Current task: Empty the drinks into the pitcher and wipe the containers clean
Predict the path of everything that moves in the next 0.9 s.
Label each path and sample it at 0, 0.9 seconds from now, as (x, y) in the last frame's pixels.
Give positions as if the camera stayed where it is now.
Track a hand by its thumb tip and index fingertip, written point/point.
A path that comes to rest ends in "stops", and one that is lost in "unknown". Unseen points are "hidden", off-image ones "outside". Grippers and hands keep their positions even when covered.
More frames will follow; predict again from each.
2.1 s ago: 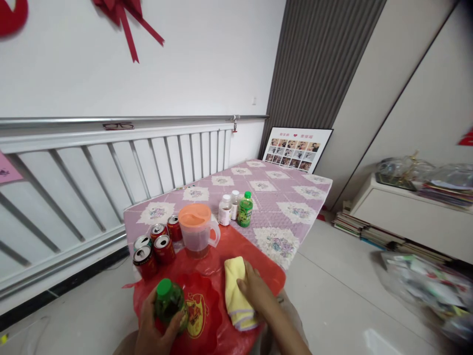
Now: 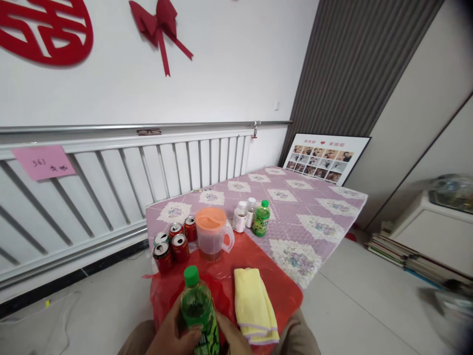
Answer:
green tea bottle: (200, 316) (223, 308)
left hand: (201, 325)/(200, 289) (218, 314)/(224, 280)
right hand: outside/(202, 308) (231, 349)/(214, 307)

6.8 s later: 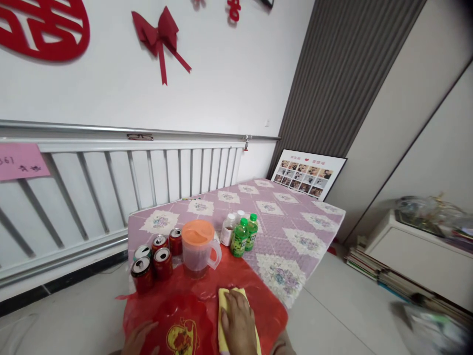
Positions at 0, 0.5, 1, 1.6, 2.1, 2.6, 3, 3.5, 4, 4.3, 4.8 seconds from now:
red drink can: (163, 262) (163, 262) (163, 262) (163, 262) (163, 262) (163, 262) (163, 262) (163, 262) (163, 257) (164, 255) (175, 284)
right hand: (227, 309)/(225, 293) (227, 308)/(225, 293) (225, 305)/(227, 291) (225, 304)/(226, 290) (212, 333)/(209, 309) (208, 332)/(204, 313) (208, 321)/(206, 303) (166, 276)/(164, 253) (162, 264)/(164, 240) (161, 263)/(163, 239) (176, 293)/(173, 260)

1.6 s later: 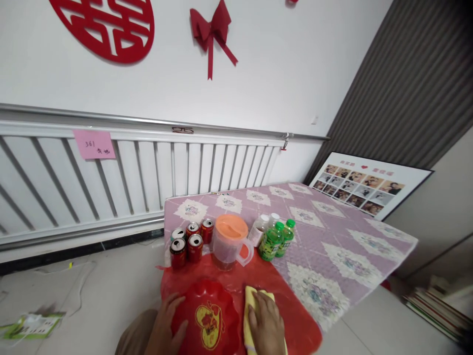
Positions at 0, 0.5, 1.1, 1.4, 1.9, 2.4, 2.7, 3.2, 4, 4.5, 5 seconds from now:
red drink can: (195, 248) (195, 248) (195, 248) (195, 248) (195, 248) (195, 244) (196, 243) (208, 272) (209, 296) stops
left hand: (180, 319)/(183, 299) outside/(187, 315) outside/(192, 310) (182, 328)/(184, 298) (178, 279)/(184, 278) unknown
right hand: (252, 306)/(254, 293) (239, 329)/(236, 305) (233, 326)/(230, 307) (234, 316)/(233, 298) (199, 262)/(199, 241) (195, 250)/(197, 229) (195, 249)/(198, 228) (210, 281)/(208, 250) (218, 315)/(222, 274) outside/(237, 332) outside/(243, 333)

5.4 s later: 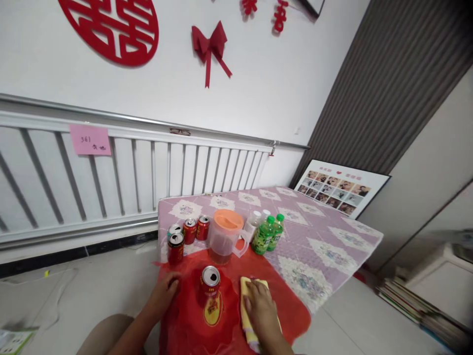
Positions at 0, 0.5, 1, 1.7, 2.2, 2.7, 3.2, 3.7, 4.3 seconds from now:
red drink can: (211, 283) (211, 283) (212, 286) (208, 285) (208, 284) (205, 275) stops
clear pitcher with orange lid: (225, 235) (225, 235) (225, 235) (226, 234) (227, 226) (236, 244) (250, 273) (244, 274) (244, 274)
left hand: (177, 280)/(183, 277) (199, 295)/(201, 263) (207, 302)/(214, 269) (202, 302)/(211, 268) (200, 300)/(208, 268) (200, 289)/(203, 260) (200, 291)/(204, 261) (202, 292)/(206, 263) (204, 293)/(207, 263)
right hand: (249, 293)/(246, 280) (246, 295)/(245, 283) (247, 297)/(246, 284) (243, 229)/(238, 238) (244, 216)/(245, 231) unknown

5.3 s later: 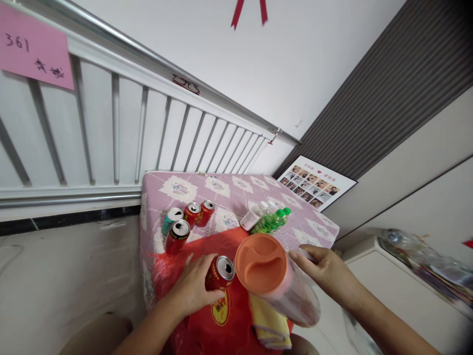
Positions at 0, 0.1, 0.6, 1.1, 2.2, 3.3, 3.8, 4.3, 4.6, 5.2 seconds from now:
right hand: (286, 251)/(311, 269) (285, 250)/(311, 267) (283, 250)/(309, 265) (282, 247)/(306, 263) (280, 248)/(305, 263) (280, 248)/(303, 264) stops

